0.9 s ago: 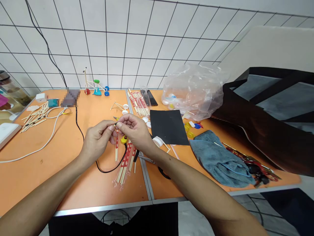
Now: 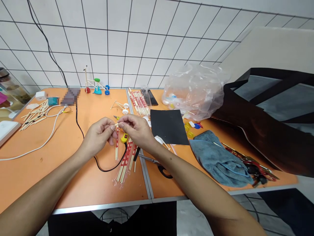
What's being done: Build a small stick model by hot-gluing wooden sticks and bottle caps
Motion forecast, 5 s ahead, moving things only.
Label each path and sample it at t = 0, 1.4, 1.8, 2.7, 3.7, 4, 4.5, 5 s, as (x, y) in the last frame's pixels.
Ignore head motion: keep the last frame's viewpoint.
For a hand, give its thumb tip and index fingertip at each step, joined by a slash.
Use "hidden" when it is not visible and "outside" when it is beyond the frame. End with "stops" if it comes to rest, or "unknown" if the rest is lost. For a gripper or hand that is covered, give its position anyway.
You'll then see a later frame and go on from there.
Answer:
short wooden stick: (116, 125) (117, 126) (116, 126) (116, 127) (114, 131) (115, 132) (117, 125) (115, 127)
left hand: (121, 125)/(114, 129) (116, 124)/(113, 133) (115, 124)/(112, 132) (120, 128)/(113, 132) (119, 128)/(113, 131) (120, 135)/(114, 137) (115, 119)/(113, 131) (118, 123)/(114, 131)
right hand: (118, 122)/(118, 125) (118, 121)/(129, 129) (119, 121)/(120, 127) (119, 124)/(121, 127) (115, 123)/(110, 122) (112, 129)/(111, 130) (119, 121)/(120, 121) (118, 124)/(118, 125)

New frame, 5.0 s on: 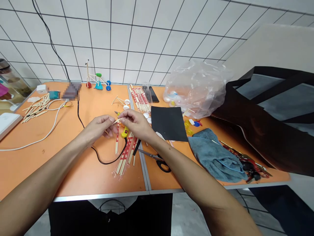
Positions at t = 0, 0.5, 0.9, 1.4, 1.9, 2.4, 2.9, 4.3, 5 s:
short wooden stick: (116, 121) (112, 122) (111, 121) (112, 123) (113, 122) (110, 124) (109, 124) (114, 125) (110, 123)
narrow black strip: (137, 147) (137, 147) (137, 147) (137, 145) (130, 126) (125, 136) (126, 132) (123, 131) (123, 130)
left hand: (119, 118)/(115, 126) (119, 122)/(111, 124) (117, 122)/(111, 123) (118, 124)/(111, 124) (118, 126)/(117, 122) (126, 128)/(116, 130) (125, 125)/(115, 128) (125, 131)/(119, 128) (119, 125)/(113, 128)
right hand: (119, 118)/(119, 119) (133, 122)/(129, 123) (145, 138)/(138, 140) (141, 137)/(144, 141) (133, 130)/(135, 131) (128, 136)/(130, 137) (126, 132)/(129, 133) (123, 131)/(128, 133) (126, 128)/(129, 130)

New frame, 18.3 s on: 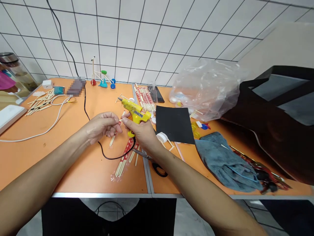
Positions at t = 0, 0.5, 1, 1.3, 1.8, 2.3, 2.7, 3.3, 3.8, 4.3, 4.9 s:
short wooden stick: (120, 122) (119, 121) (111, 111) (108, 108) stops
yellow hot glue gun: (135, 112) (135, 112) (132, 112) (130, 113) stops
left hand: (121, 122)/(117, 122) (122, 125)/(119, 125) (112, 113)/(110, 114) stops
right hand: (121, 117)/(126, 117) (121, 117)/(127, 119) (123, 112)/(125, 118) (126, 112)/(127, 119) (122, 114)/(125, 122) (122, 114)/(126, 123) (122, 114)/(126, 123) (122, 115)/(127, 123) (122, 114)/(127, 123) stops

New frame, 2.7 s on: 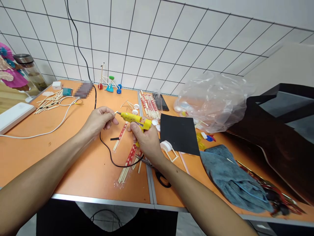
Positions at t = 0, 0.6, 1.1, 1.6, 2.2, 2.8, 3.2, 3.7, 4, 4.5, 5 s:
right hand: (129, 119)/(131, 128) (129, 120)/(132, 128) (128, 119)/(132, 129) (128, 120)/(133, 129) (129, 120)/(134, 129) (130, 119)/(134, 128) (128, 121)/(135, 127) (130, 120)/(135, 127) (130, 120)/(135, 126) (130, 119)/(135, 126) (132, 117)/(134, 123)

